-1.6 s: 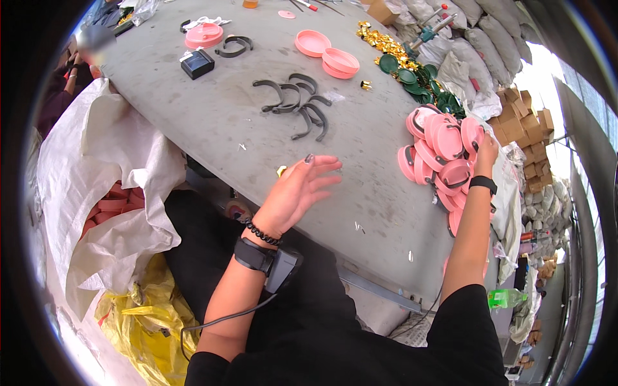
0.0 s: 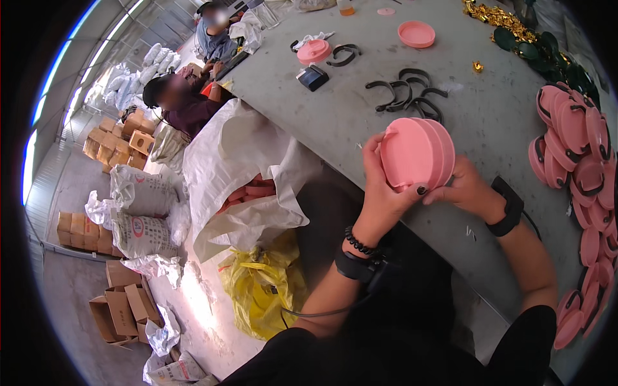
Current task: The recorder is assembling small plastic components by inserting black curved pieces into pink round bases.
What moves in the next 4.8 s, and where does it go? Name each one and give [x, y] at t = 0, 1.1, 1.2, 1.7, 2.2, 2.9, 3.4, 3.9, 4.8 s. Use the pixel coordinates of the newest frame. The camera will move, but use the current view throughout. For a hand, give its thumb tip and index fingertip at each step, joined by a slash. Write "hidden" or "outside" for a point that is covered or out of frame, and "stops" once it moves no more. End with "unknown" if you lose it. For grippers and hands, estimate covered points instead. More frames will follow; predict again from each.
pink round lid: [409, 153] [363, 160] [369, 163] [388, 196] [384, 200] [405, 176] [401, 186] [409, 184] [409, 191]
black curved handle: [431, 105] [441, 109] [439, 129] [407, 174] [404, 178] [421, 170] [416, 166] [425, 157] [421, 161]
left hand: [426, 184]/[383, 133] [347, 153]/[344, 137] [352, 156]/[343, 138] [387, 174]/[391, 152] [394, 180]/[406, 161] [407, 175]/[410, 150] [394, 178]/[403, 149] [401, 178]/[401, 150] [405, 184]/[407, 157]
right hand: [426, 201]/[419, 180] [435, 140]/[437, 130] [430, 160]/[434, 147] [405, 225]/[420, 213] [406, 233]/[415, 221] [407, 219]/[422, 211] [413, 208]/[425, 194] [427, 164]/[430, 159] [426, 165]/[422, 156]

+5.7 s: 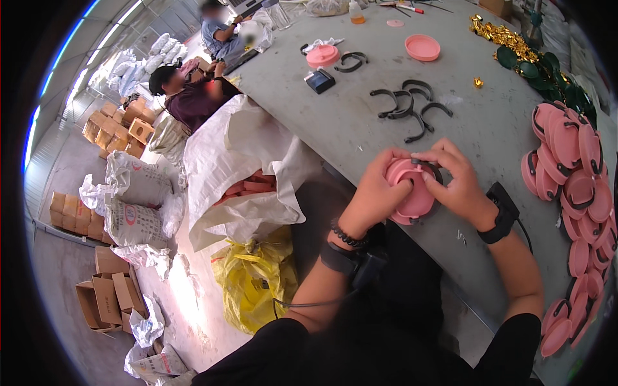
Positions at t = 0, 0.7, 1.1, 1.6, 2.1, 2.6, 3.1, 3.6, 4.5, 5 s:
black curved handle: [431, 169] [433, 168] [432, 167] [434, 171] [435, 174] [435, 176] [434, 176] [435, 198] stops

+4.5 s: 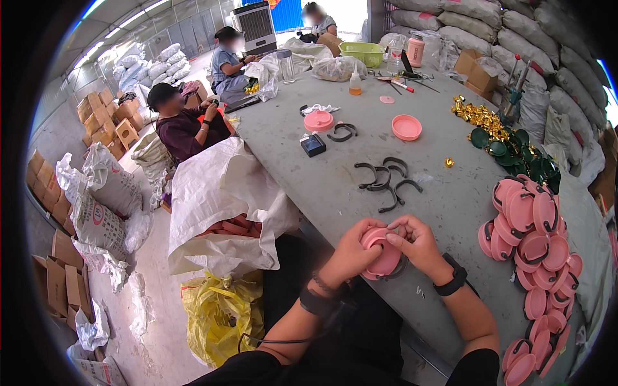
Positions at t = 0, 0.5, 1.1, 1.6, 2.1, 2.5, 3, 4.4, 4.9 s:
pink round lid: [381, 252] [382, 251] [382, 251] [381, 252] [389, 242] [392, 234] [392, 236] [389, 229] [396, 224]
black curved handle: [401, 261] [401, 260] [401, 262] [401, 262] [405, 250] [408, 245] [408, 244] [407, 213] [408, 206]
left hand: [378, 248]/[383, 228] [378, 247]/[383, 228] [378, 247]/[384, 227] [377, 248]/[382, 227] [390, 243]/[394, 222] [391, 230]/[396, 211] [392, 233]/[397, 214] [384, 224]/[380, 205] [390, 224]/[384, 205]
right hand: [389, 238]/[390, 230] [389, 237]/[391, 231] [389, 237]/[390, 230] [389, 237]/[390, 230] [401, 228]/[397, 212] [405, 217]/[394, 209] [404, 218]/[394, 210] [405, 219]/[406, 209] [415, 215]/[416, 209]

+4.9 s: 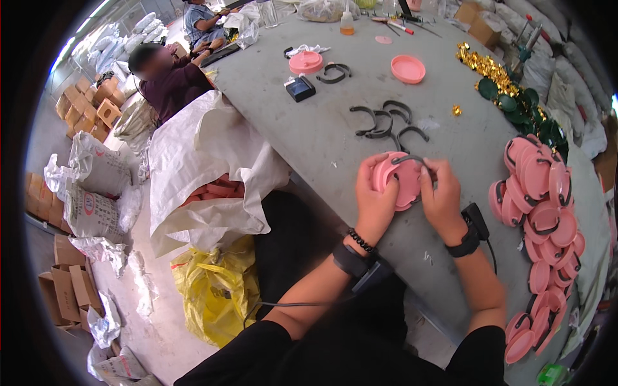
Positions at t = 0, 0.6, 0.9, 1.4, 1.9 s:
pink round lid: [400, 180] [399, 191] [393, 192] [383, 193] [398, 180]
black curved handle: [414, 159] [417, 165] [418, 173] [402, 174] [386, 175]
left hand: [393, 180]/[386, 158] [397, 189]/[388, 167] [387, 183]/[382, 169] [360, 178]/[389, 162] [393, 181]/[381, 158]
right hand: [422, 171]/[423, 163] [419, 168]/[421, 164] [407, 171]/[411, 163] [374, 209]/[381, 175] [408, 183]/[422, 136]

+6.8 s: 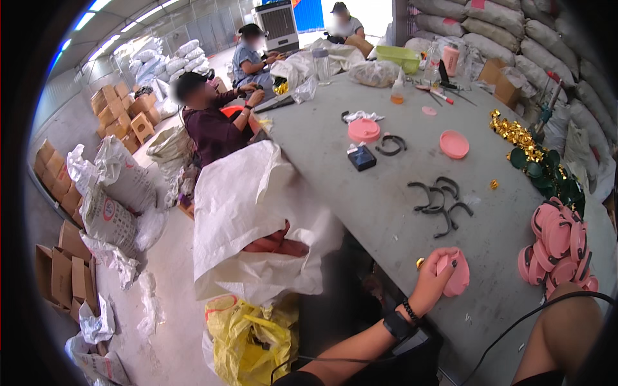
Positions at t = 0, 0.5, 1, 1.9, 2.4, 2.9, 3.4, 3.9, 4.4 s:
pink round lid: [454, 273] [457, 273] [454, 273] [453, 274] [442, 253] [441, 255] [407, 231] [409, 228] [420, 228]
black curved handle: [460, 205] [460, 205] [460, 205] [460, 205] [460, 205] [454, 214] [476, 206] [469, 221] [440, 226]
left hand: [454, 265]/[455, 253] [456, 267]/[459, 252] [450, 267]/[453, 254] [449, 267]/[451, 253] [430, 257]/[433, 233] [427, 260]/[433, 241] [398, 233]/[403, 217] [402, 233]/[407, 216] [426, 242]/[425, 230]

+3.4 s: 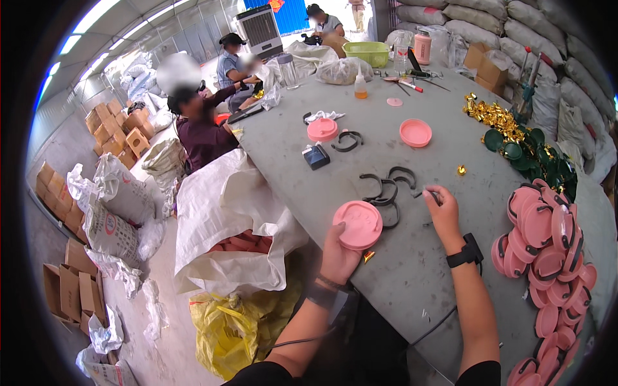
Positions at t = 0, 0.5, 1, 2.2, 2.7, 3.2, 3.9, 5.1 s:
pink round lid: [357, 225] [357, 222] [363, 221] [373, 227] [371, 225] [374, 226] [372, 223] [381, 224]
black curved handle: [434, 195] [417, 211] [371, 219] [379, 228] [376, 229] hidden hidden hidden
left hand: [345, 227]/[354, 211] [347, 227]/[357, 210] [370, 235]/[374, 223] [367, 235]/[382, 240] [371, 238]/[382, 235] [372, 239]/[381, 245] [370, 236]/[380, 236] [381, 245]/[380, 252]
right hand: [426, 195]/[427, 192] [415, 204]/[417, 203] [373, 228]/[376, 236] [375, 236]/[378, 240] [376, 234]/[376, 237] [376, 235]/[375, 238] [374, 234]/[378, 237] [388, 226]/[388, 238]

